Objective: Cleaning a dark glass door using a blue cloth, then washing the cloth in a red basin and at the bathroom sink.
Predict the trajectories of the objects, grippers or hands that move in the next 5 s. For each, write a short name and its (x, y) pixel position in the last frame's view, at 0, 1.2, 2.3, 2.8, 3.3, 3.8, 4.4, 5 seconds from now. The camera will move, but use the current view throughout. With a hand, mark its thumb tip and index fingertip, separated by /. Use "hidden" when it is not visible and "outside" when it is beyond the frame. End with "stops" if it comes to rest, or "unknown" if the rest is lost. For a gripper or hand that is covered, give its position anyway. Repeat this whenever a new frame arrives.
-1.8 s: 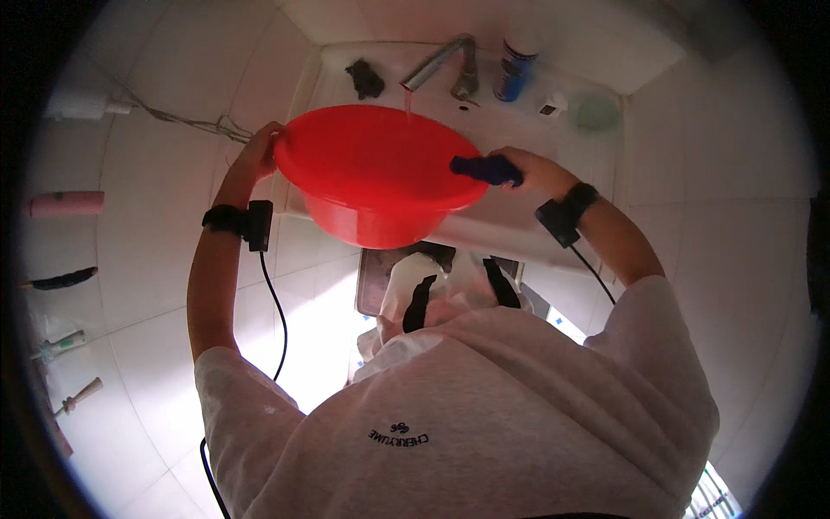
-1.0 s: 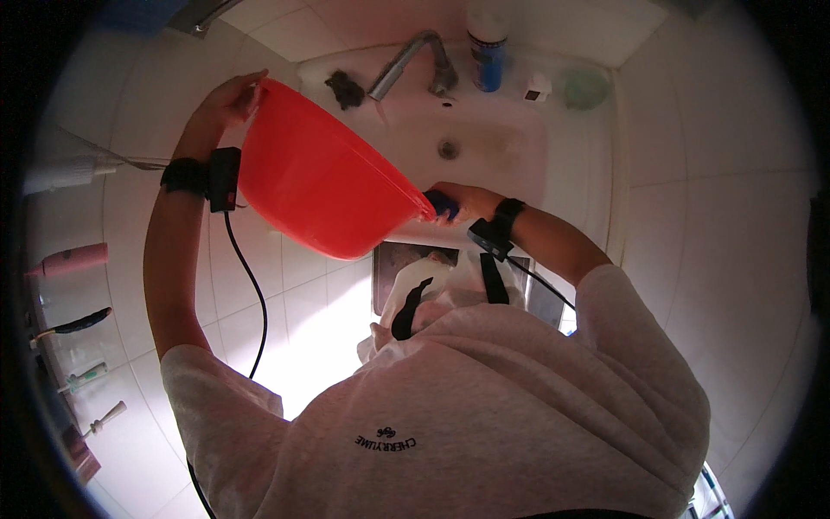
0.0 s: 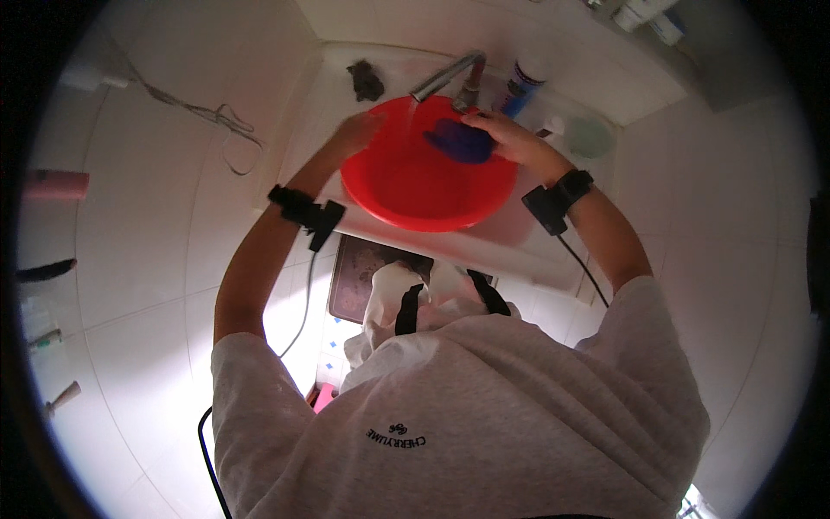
dark blue cloth: (460, 140) (428, 150) (418, 148) (436, 148) (438, 156) (336, 145) (344, 155) (404, 127)
left hand: (389, 117)/(383, 116) (399, 126)/(408, 118) (375, 106)/(393, 107) (423, 124)/(427, 113) (429, 128)/(442, 142) (320, 121)/(335, 127) (325, 133)/(342, 138) (387, 100)/(405, 107)
right hand: (473, 118)/(470, 119) (443, 122)/(444, 120) (468, 126)/(465, 127) (476, 118)/(466, 125) (454, 133)/(442, 134) (442, 121)/(435, 122) (405, 132)/(402, 130) (439, 118)/(438, 131)

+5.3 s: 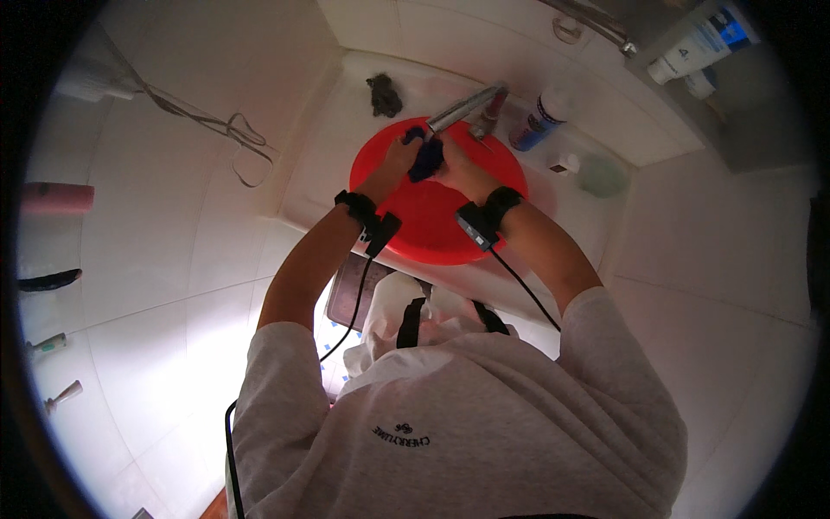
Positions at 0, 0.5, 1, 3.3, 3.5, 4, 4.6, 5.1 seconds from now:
dark blue cloth: (425, 156) (417, 168) (432, 153) (438, 176) stops
left hand: (421, 130)/(419, 131) (413, 138)/(407, 140) (412, 129)/(412, 126) (461, 157)/(450, 146) (446, 164)/(440, 142) (434, 166)/(428, 161) (383, 165)/(376, 142) (379, 174)/(360, 151)
right hand: (443, 125)/(426, 136) (411, 125)/(413, 139) (462, 141)/(462, 144) (427, 153)/(420, 136) (423, 143)/(411, 132) (423, 132)/(420, 144) (477, 175)/(470, 175) (461, 151)/(454, 158)

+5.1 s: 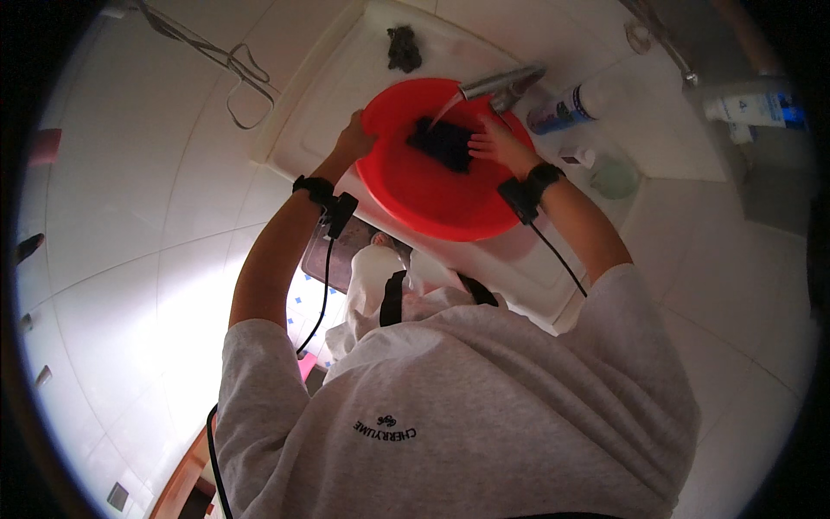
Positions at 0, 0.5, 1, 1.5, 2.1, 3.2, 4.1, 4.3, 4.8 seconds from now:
red plastic basin: (445, 160) (445, 160) (445, 160) (445, 160) (445, 160) (440, 153) (379, 158) (368, 174) (367, 209)
dark blue cloth: (441, 143) (441, 143) (441, 143) (442, 146) (465, 137) (539, 224) (460, 153) (432, 157) (397, 174)
left hand: (380, 132)/(362, 105) (380, 127)/(365, 109) (384, 125)/(367, 114) (375, 137)/(363, 142) (452, 140)/(451, 124) (370, 116)/(368, 116) (303, 177)/(308, 172) (310, 200)/(312, 195) (356, 248)/(350, 251)
right hand: (475, 120)/(466, 125) (514, 120)/(501, 125) (509, 94)/(500, 94) (446, 157)/(438, 140) (469, 99)/(455, 109) (526, 192)/(522, 194) (463, 152)/(464, 158) (443, 156)/(448, 162) (400, 180)/(403, 178)

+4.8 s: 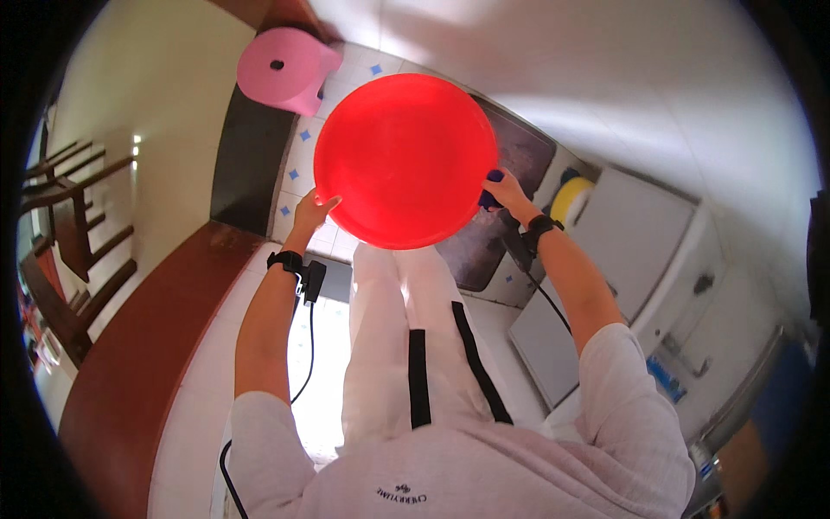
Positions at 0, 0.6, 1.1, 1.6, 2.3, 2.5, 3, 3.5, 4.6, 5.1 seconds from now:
red plastic basin: (405, 161) (376, 133) (370, 124) stops
dark blue cloth: (492, 189) (443, 129) (367, 164) (367, 176) (341, 148) (338, 156) (361, 128) (341, 131) (342, 132) (186, 193)
left hand: (340, 193)/(333, 184) (335, 167)/(333, 174) (360, 176)/(361, 136) (355, 172)/(354, 160) (357, 169)/(357, 166) (357, 172)/(354, 169) (360, 156)/(351, 150) (359, 161)/(356, 163) (349, 150)/(335, 123) (198, 193)/(195, 177)
right hand: (479, 176)/(484, 172) (434, 125)/(446, 119) (356, 159)/(368, 152) (362, 142)/(365, 154) (323, 133)/(332, 140) (325, 136)/(332, 142) (345, 122)/(362, 116) (333, 127)/(329, 130) (358, 96)/(351, 105) (184, 169)/(196, 158)

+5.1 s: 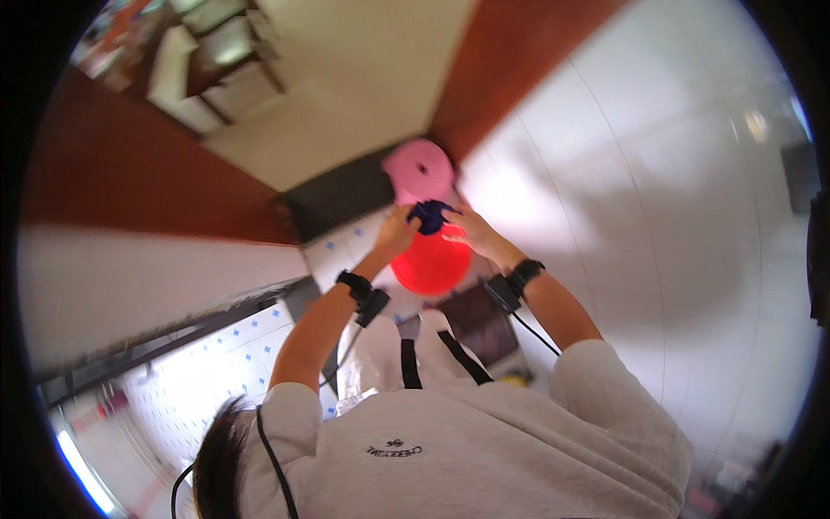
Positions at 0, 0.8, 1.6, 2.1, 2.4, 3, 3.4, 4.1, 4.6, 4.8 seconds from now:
dark blue cloth: (431, 217) (289, 335) (206, 421) (202, 417) (216, 395) (205, 394) hidden hidden (159, 203) (130, 189)
left hand: (417, 216)/(415, 203) (313, 354)/(297, 348) (182, 427)/(176, 410) (193, 429)/(190, 405) (171, 410)/(169, 402) (168, 403)/(152, 396) (168, 406)/(155, 394) (162, 374)/(161, 363) (156, 315)/(152, 303) (146, 319)/(132, 310)
right hand: (452, 212)/(448, 210) (271, 302)/(262, 314) (195, 428)/(172, 405) (176, 429)/(163, 406) (200, 366)/(206, 358) (176, 342)/(176, 379) unknown

